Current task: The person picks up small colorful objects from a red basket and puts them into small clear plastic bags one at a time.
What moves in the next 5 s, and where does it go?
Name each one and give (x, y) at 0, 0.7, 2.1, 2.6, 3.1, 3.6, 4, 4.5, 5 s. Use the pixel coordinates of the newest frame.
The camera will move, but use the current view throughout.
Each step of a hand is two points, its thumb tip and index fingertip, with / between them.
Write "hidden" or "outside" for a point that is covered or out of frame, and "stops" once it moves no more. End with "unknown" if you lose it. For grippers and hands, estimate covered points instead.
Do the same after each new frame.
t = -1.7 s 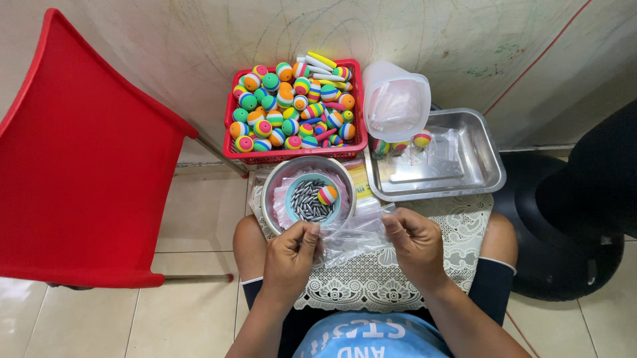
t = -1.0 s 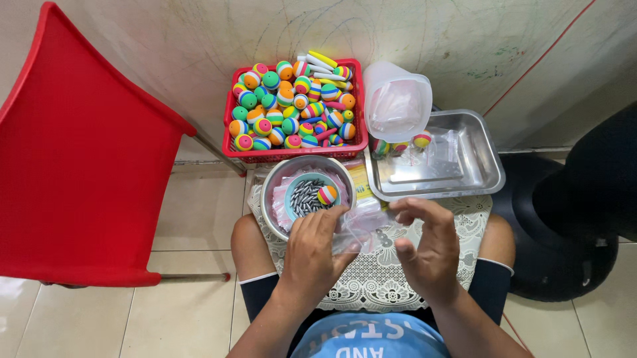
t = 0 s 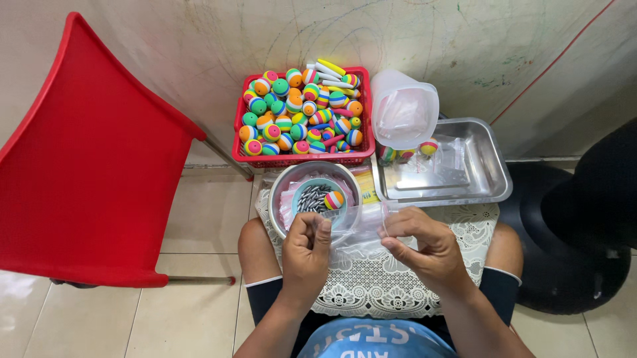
rainbow striped ball with yellow and orange ends: (333, 200) (333, 200) (333, 200) (332, 200) (344, 198) (358, 196) (344, 223) (345, 208) (329, 212)
small clear zip bag: (356, 229) (344, 231) (336, 240) (287, 228) (287, 227) (319, 213) (353, 220) (345, 206) (343, 211)
left hand: (326, 223)/(326, 230) (303, 216)/(308, 219) (357, 249)/(337, 218) (310, 235)/(288, 204) (310, 235)/(285, 204) (343, 225)/(316, 190) (373, 231)/(357, 190) (335, 229)/(316, 191) (341, 221)/(333, 199)
right hand: (385, 242)/(384, 242) (373, 245)/(369, 241) (364, 257)/(350, 237) (340, 213)/(333, 201) (336, 206)/(329, 203) (358, 210)/(367, 180) (343, 237)/(345, 209) (378, 212)/(358, 205) (369, 224)/(353, 218)

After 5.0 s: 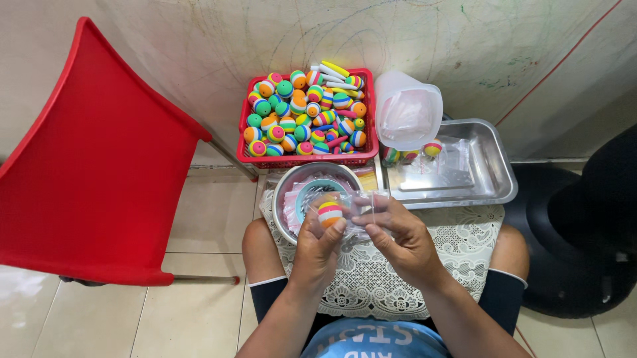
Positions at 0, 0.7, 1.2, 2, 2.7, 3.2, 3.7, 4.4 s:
rainbow striped ball with yellow and orange ends: (330, 214) (320, 225) (326, 237) (332, 248) (338, 257) (343, 257) (343, 258) hidden
small clear zip bag: (344, 213) (343, 218) (344, 227) (364, 245) (361, 254) (363, 255) (362, 255) (359, 260)
left hand: (343, 222)/(335, 201) (347, 225)/(334, 210) (350, 227)/(340, 207) (366, 235)/(364, 228) (365, 252)/(359, 249) (365, 252)/(360, 254) (365, 252)/(359, 255) (360, 256)/(355, 249)
right hand: (370, 226)/(354, 220) (375, 224)/(365, 223) (375, 228)/(367, 229) (372, 232)/(370, 228) (366, 253)/(367, 254) (369, 256)/(368, 257) (368, 257)/(370, 258) (365, 263)/(366, 265)

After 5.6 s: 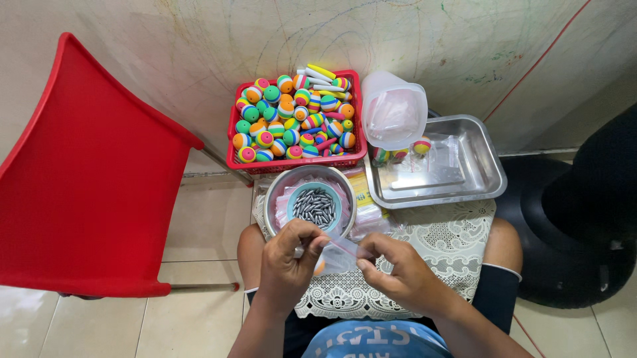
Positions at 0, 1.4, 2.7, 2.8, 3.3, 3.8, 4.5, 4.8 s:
rainbow striped ball with yellow and orange ends: (317, 266) (389, 224) hidden hidden hidden hidden (432, 149) (432, 149)
small clear zip bag: (336, 255) (384, 224) (471, 143) (464, 142) (463, 142) (463, 141) (435, 147) (435, 147)
left hand: (326, 240)/(323, 239) (364, 252)/(340, 201) (346, 247)/(330, 212) (346, 247)/(329, 212) (344, 247)/(330, 213) (329, 240)/(315, 210) (298, 217)/(291, 200) (271, 170)/(261, 156)
right hand: (357, 267)/(360, 265) (403, 217)/(394, 210) (408, 158)/(431, 141) (404, 157)/(425, 141) (403, 157)/(423, 138) (411, 166)/(429, 140) (402, 212)/(402, 205) (391, 231)/(389, 223)

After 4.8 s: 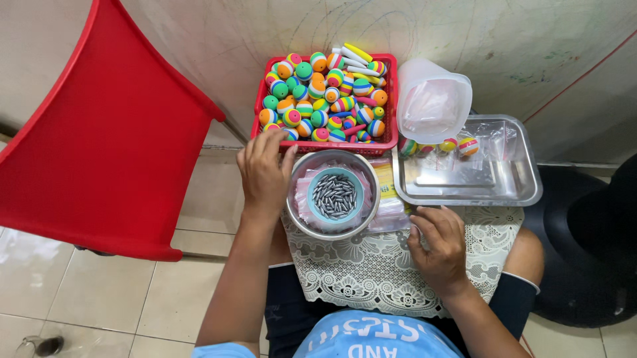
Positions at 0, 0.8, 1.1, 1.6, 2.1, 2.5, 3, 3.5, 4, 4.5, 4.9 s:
rainbow striped ball with pink and orange ends: (292, 117) (312, 139) (342, 198) (347, 209) stops
small clear zip bag: hidden hidden hidden hidden hidden (437, 104) (452, 88) (388, 197) (378, 234) (385, 241) (385, 225)
left hand: (296, 150)/(288, 135) (318, 150)/(309, 129) (345, 213)/(338, 188) (337, 223)/(327, 194) (330, 224)/(322, 198) (334, 225)/(327, 199) (339, 221)/(332, 196) (361, 217)/(381, 206) (366, 229)/(375, 225) (367, 237)/(364, 240) (352, 220)/(349, 216)
right hand: (413, 227)/(411, 219) (411, 229)/(409, 221) (417, 220)/(414, 213) (444, 132)/(446, 120) (448, 114)/(448, 129) (448, 110)/(449, 113) (490, 112)/(491, 114) (421, 212)/(421, 213) (415, 224)/(389, 213) (415, 230)/(415, 226) (415, 222)/(415, 223)

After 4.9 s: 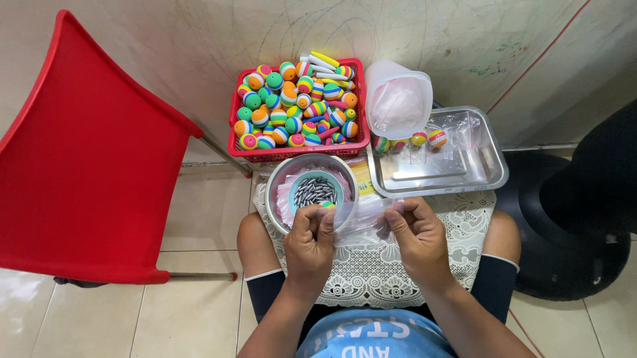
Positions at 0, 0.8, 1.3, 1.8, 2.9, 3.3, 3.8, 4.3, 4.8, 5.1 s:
rainbow striped ball with pink and orange ends: (326, 208) (326, 208) (326, 208) (326, 208) (326, 208) (326, 208) (326, 208) (323, 213) (323, 209) (349, 199)
small clear zip bag: (362, 221) (370, 231) (372, 227) (365, 221) (358, 216) (365, 235) (346, 239) (288, 229) (295, 223) (310, 217)
left hand: (331, 219)/(328, 216) (376, 253)/(365, 209) (385, 256)/(361, 202) (326, 220)/(332, 218) (313, 233)/(292, 208) (371, 248)/(362, 212) (358, 250)/(343, 217) (314, 236)/(283, 203) (320, 235)/(288, 201) (328, 231)/(301, 196)
right hand: (390, 214)/(391, 216) (382, 262)/(402, 223) (383, 244)/(370, 234) (400, 235)/(379, 226) (386, 245)/(368, 228) (363, 273)/(346, 250) (370, 251)/(357, 239) (320, 222)/(323, 204) (317, 210)/(321, 199) (345, 214)/(361, 195)

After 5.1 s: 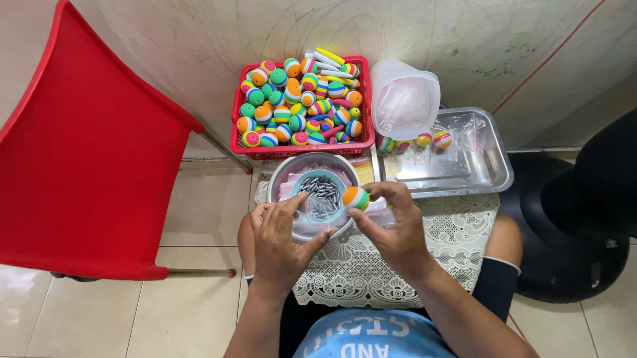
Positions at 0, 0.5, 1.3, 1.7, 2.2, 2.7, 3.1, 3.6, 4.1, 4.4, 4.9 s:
rainbow striped ball with pink and orange ends: (355, 199) (366, 215) (334, 222) (327, 219) (351, 246) (359, 248) (364, 248) (369, 250) (368, 253) (359, 247) (339, 231)
small clear zip bag: (315, 217) (371, 214) (350, 219) (350, 218) (365, 231) (370, 238) (375, 240) (375, 244) (374, 246) (375, 245) (368, 235)
left hand: (332, 231)/(306, 195) (384, 224)/(376, 186) (356, 230)/(346, 199) (337, 233)/(327, 199) (332, 218)/(353, 211) (374, 225)/(375, 216) (378, 228)/(379, 221) (379, 229)/(377, 228) (381, 235)/(376, 235) (382, 240)/(374, 239) (360, 224)/(352, 224)
right hand: (351, 214)/(367, 196) (403, 237)/(381, 219) (383, 232)/(367, 224) (392, 229)/(384, 221) (398, 213)/(381, 209) (388, 224)/(383, 217) (381, 228)/(382, 223) (378, 233)/(378, 232) (382, 236)/(381, 235) (384, 244)/(385, 247) (381, 250)/(383, 256)

